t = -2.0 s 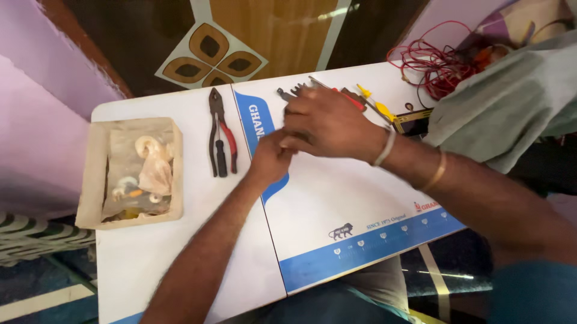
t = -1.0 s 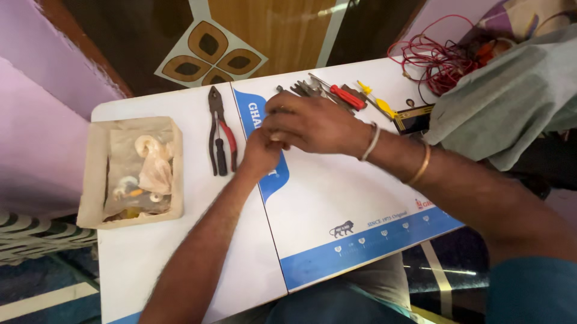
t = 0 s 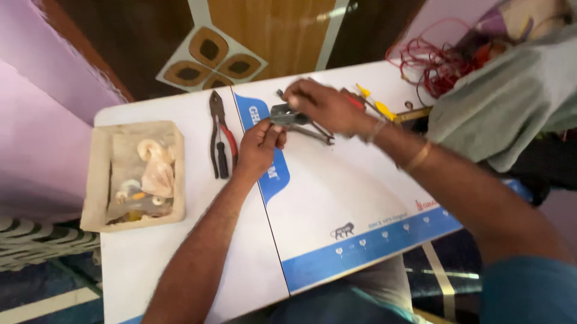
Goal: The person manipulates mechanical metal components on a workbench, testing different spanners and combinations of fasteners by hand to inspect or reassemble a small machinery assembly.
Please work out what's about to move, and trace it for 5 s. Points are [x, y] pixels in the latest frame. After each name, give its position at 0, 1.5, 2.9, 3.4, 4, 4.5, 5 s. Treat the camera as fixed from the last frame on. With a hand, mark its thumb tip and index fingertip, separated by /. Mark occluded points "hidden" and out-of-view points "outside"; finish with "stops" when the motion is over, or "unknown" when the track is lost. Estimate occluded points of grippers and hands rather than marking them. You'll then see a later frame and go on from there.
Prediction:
grey metal loop clamp with bolt: [287, 115] [287, 123] [295, 127] [280, 123] [298, 129] [310, 145] [290, 119]
left hand: [279, 125]/[287, 130] [279, 130]/[285, 135] [286, 138]/[293, 140] [284, 134]/[291, 138] [289, 145]/[296, 140] [300, 149]/[305, 149] [284, 131]/[291, 127]
right hand: [287, 99]/[284, 97] [290, 133]/[293, 120] [287, 147]/[293, 110] [293, 122]/[282, 85] [297, 123]/[291, 110] [279, 122]/[288, 111] [285, 123]/[291, 114]

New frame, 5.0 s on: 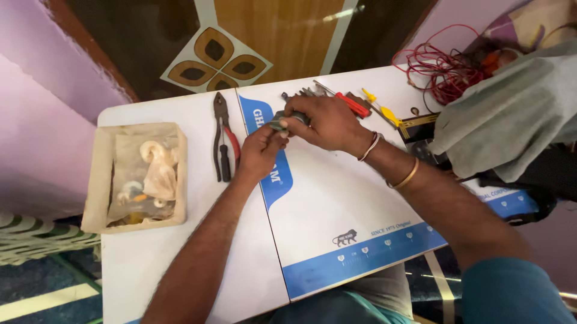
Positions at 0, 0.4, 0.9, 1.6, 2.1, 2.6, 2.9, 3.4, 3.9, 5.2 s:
grey metal loop clamp with bolt: [288, 120] [288, 121] [290, 123] [309, 149] [287, 138] [293, 147] [301, 158] [276, 130] [289, 124] [263, 116]
small open-ended steel spanner: [314, 137] [312, 135] [323, 97] [310, 121] [308, 133] [315, 115] [311, 122] [309, 133] hidden [287, 145]
left hand: [283, 132]/[290, 128] [276, 128]/[283, 126] [277, 130]/[285, 128] [294, 148]/[302, 148] [281, 138]/[292, 132] [293, 150]/[301, 151] [296, 156]/[307, 157] [288, 141]/[293, 146] [291, 140]/[295, 148] [252, 112]/[262, 109]
right hand: [283, 125]/[289, 115] [310, 139]/[311, 128] [323, 107]/[317, 104] [331, 111]/[306, 121] [314, 136]/[304, 136] [326, 113]/[318, 110] [316, 118]/[306, 120] [317, 137]/[312, 132] [299, 124]/[297, 117] [290, 152]/[281, 139]

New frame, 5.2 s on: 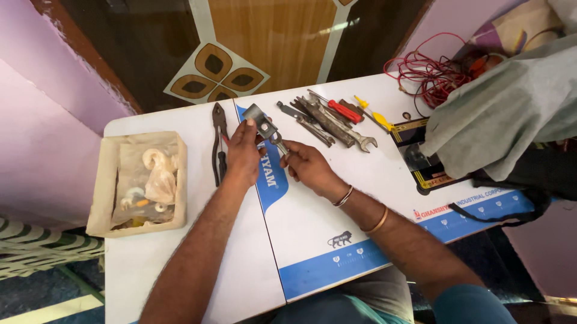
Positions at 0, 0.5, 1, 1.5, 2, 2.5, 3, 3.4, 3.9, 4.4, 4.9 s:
grey metal loop clamp with bolt: [261, 123] [266, 126] [273, 126] [282, 130] [281, 130] [296, 111] [302, 118] [297, 124] stops
small open-ended steel spanner: [285, 151] [291, 162] [290, 168] [290, 178] [265, 186] [268, 191] stops
left hand: [251, 120]/[260, 117] [256, 122]/[269, 122] [281, 144]/[278, 126] [285, 150]/[286, 128] [281, 143]/[285, 127] [282, 144]/[270, 116] [281, 155]/[286, 137] [290, 142]/[287, 125] [280, 141]/[293, 138] [284, 139]/[295, 143] [291, 148]/[293, 138]
right hand: [288, 157]/[279, 146] [288, 154]/[276, 147] [285, 156]/[283, 148] [282, 135]/[270, 111] [281, 129]/[270, 115] [299, 106]/[294, 90] [307, 109]/[299, 100] [302, 116]/[294, 104] [298, 123]/[291, 109] stops

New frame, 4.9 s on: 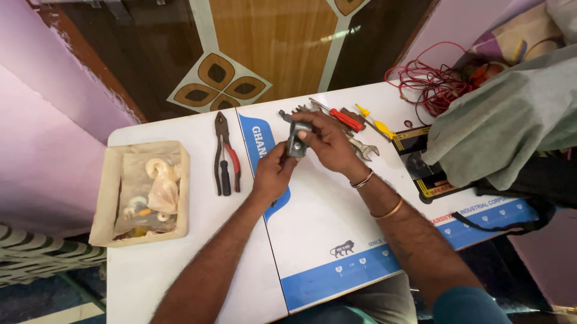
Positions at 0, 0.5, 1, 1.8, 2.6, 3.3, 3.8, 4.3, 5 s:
grey metal loop clamp with bolt: [298, 139] [297, 142] [296, 142] [297, 141] [298, 151] [294, 153] [289, 139] [294, 142] [294, 145]
left hand: [295, 158]/[297, 148] [290, 158]/[296, 154] [297, 155]/[290, 141] [290, 156]/[292, 146] [290, 152]/[300, 155] [288, 154]/[299, 156] [275, 142]/[286, 148] [281, 145]/[289, 155] [296, 160]/[297, 176]
right hand: [300, 134]/[294, 118] [298, 136]/[291, 121] [296, 136]/[294, 121] [298, 133]/[295, 122] [301, 154]/[295, 146] [306, 168]/[285, 173] [305, 153]/[300, 132] [299, 133]/[296, 126] [285, 159]/[281, 152]

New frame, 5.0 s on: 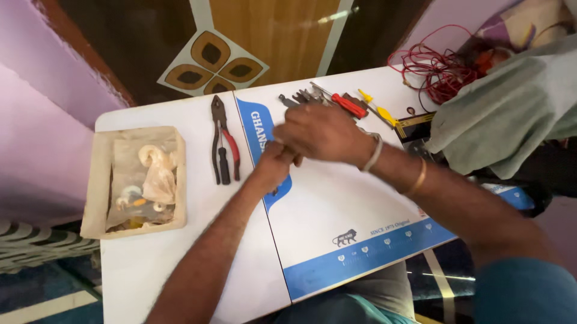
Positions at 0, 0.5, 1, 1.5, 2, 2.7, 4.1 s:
grey metal loop clamp with bolt: [297, 127] [297, 129] [300, 119] [307, 140] [305, 134] [303, 141] [278, 118]
left hand: [298, 143]/[298, 159] [295, 137]/[302, 148] [293, 135]/[299, 148] [294, 135]/[298, 146] [292, 135]/[299, 143] [290, 137]/[297, 142] [275, 127]/[278, 115]
right hand: [289, 142]/[284, 134] [285, 111]/[284, 104] [282, 123]/[292, 120] [293, 125]/[294, 121] [312, 127]/[303, 124] [305, 131]/[306, 130] [287, 114]/[295, 125]

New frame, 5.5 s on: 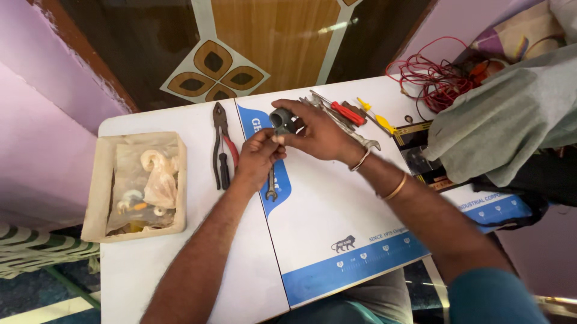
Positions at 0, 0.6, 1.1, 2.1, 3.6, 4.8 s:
grey metal loop clamp with bolt: [283, 122] [293, 131] [282, 133] [271, 141] stops
cream rectangular plastic box: [136, 186] [136, 186] [136, 186] [153, 186] [177, 181] [177, 181]
clear plastic bag of small parts: [151, 186] [151, 186] [151, 186] [151, 186] [180, 188] [174, 177]
left hand: [276, 138]/[281, 135] [286, 147]/[283, 135] [284, 145]/[274, 122] [140, 194]/[110, 162] [170, 200]/[157, 172] [161, 161]/[151, 143]
right hand: [281, 142]/[278, 105] [295, 135]/[293, 109] [281, 146]/[282, 112] [274, 153]/[273, 129] [198, 164]/[193, 158] [173, 160]/[164, 155]

